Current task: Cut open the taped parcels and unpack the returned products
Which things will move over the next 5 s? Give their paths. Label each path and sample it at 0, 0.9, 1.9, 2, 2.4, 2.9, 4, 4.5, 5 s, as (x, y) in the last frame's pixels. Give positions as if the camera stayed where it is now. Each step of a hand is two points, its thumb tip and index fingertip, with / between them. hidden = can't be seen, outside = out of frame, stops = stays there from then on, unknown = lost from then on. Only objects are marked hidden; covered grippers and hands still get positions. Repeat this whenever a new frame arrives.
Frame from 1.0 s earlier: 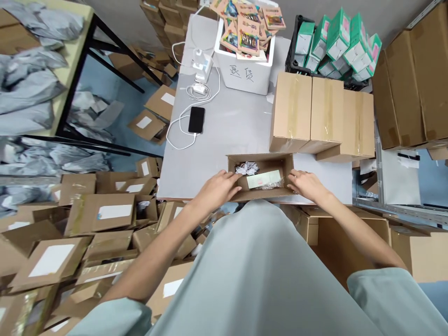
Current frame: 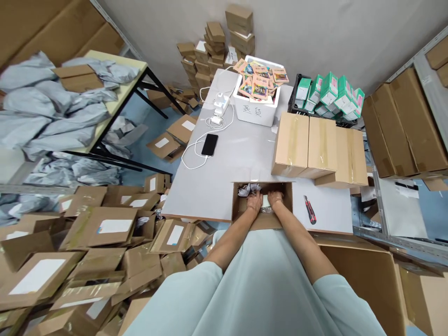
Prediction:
green product box with pink bottle picture: (265, 201) (263, 183) (221, 195) (217, 196) (216, 199) (211, 195) (226, 185) (229, 190) (219, 188)
left hand: (264, 204)/(261, 197) (236, 193)/(235, 159) (209, 202)/(218, 174) (197, 200)/(217, 178) (201, 211)/(220, 186) (179, 209)/(210, 185) (209, 206)/(226, 178) (204, 207)/(225, 180) (210, 203)/(218, 173)
right hand: (267, 204)/(270, 198) (273, 205)/(279, 189) (218, 226)/(235, 203) (218, 229)/(229, 209) (219, 233)/(232, 211) (220, 226)/(223, 215) (235, 212)/(230, 206) (232, 215)/(234, 203) (223, 217)/(239, 193)

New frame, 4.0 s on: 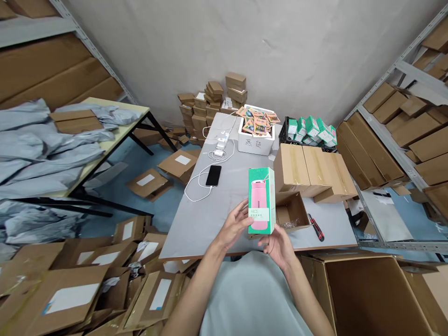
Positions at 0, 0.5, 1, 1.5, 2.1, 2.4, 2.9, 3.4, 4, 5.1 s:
green product box with pink bottle picture: (261, 201) (267, 203) (256, 203) (251, 210) (255, 205) (252, 203) (252, 207) (250, 205) (248, 204) (258, 208)
left hand: (254, 218)/(255, 197) (253, 218)/(257, 197) (254, 216)/(248, 193) (243, 222)/(249, 208) (242, 214)/(250, 200) (247, 216)/(246, 197) (240, 216)/(247, 202) (246, 216)/(241, 196) (245, 216)/(243, 201) (252, 229)/(251, 204)
right hand: (272, 223)/(262, 222) (273, 224)/(266, 217) (264, 229)/(268, 208) (263, 230)/(254, 224) (262, 227)/(257, 223) (264, 225)/(260, 218) (261, 229)/(255, 227) (254, 229)/(258, 214) (258, 229)/(259, 215) (258, 218)/(258, 201)

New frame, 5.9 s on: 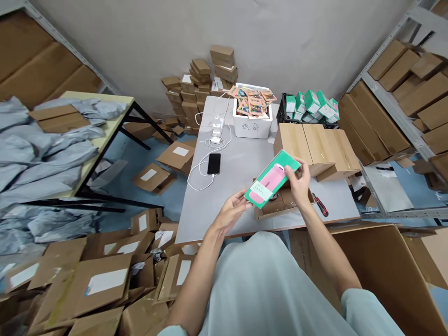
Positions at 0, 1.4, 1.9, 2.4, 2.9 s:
green product box with pink bottle picture: (272, 179) (253, 178) (258, 187) (284, 160) (314, 129)
left hand: (252, 205)/(252, 189) (240, 194)/(248, 194) (255, 204)/(260, 202) (281, 178)/(272, 171) (317, 142)/(303, 140)
right hand: (283, 170)/(289, 162) (269, 154)/(264, 153) (266, 166)/(265, 161) (291, 179)/(291, 167) (322, 144)/(316, 144)

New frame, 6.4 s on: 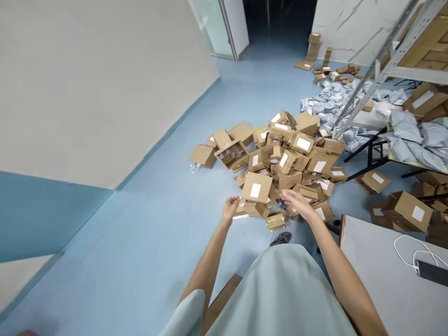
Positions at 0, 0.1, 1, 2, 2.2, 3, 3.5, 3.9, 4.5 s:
right hand: (282, 192)/(281, 191) (296, 206)/(294, 205) outside outside unknown

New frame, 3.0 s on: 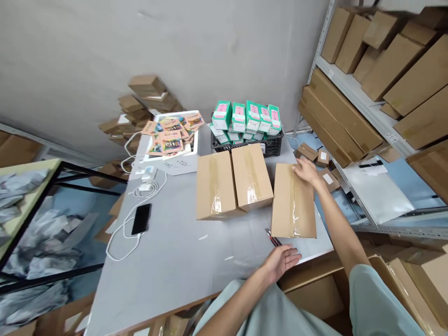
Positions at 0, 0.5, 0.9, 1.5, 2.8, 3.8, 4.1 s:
taped cardboard parcel with white label: (293, 201) (298, 219) (286, 256) (183, 279) (186, 277) (196, 276) (181, 285)
left hand: (292, 245)/(293, 247) (294, 257)/(294, 258) (250, 287)/(252, 279) (122, 307)/(129, 291) (121, 291)/(129, 289) (113, 307)/(144, 279) (118, 319)/(127, 284)
right hand: (294, 168)/(296, 162) (303, 180)/(308, 175) (324, 221)/(342, 208) (211, 285)/(234, 262) (241, 248)/(243, 250) (208, 274)/(220, 256) (193, 281)/(207, 255)

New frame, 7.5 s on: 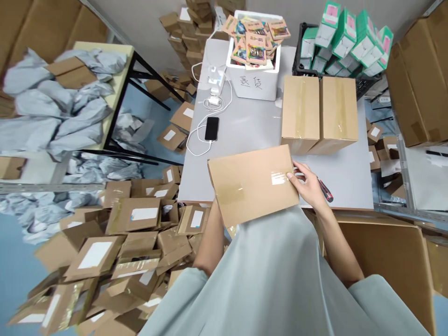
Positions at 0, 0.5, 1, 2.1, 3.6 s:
taped cardboard parcel with white label: (253, 185) (239, 171) (248, 174) (267, 170) (294, 175)

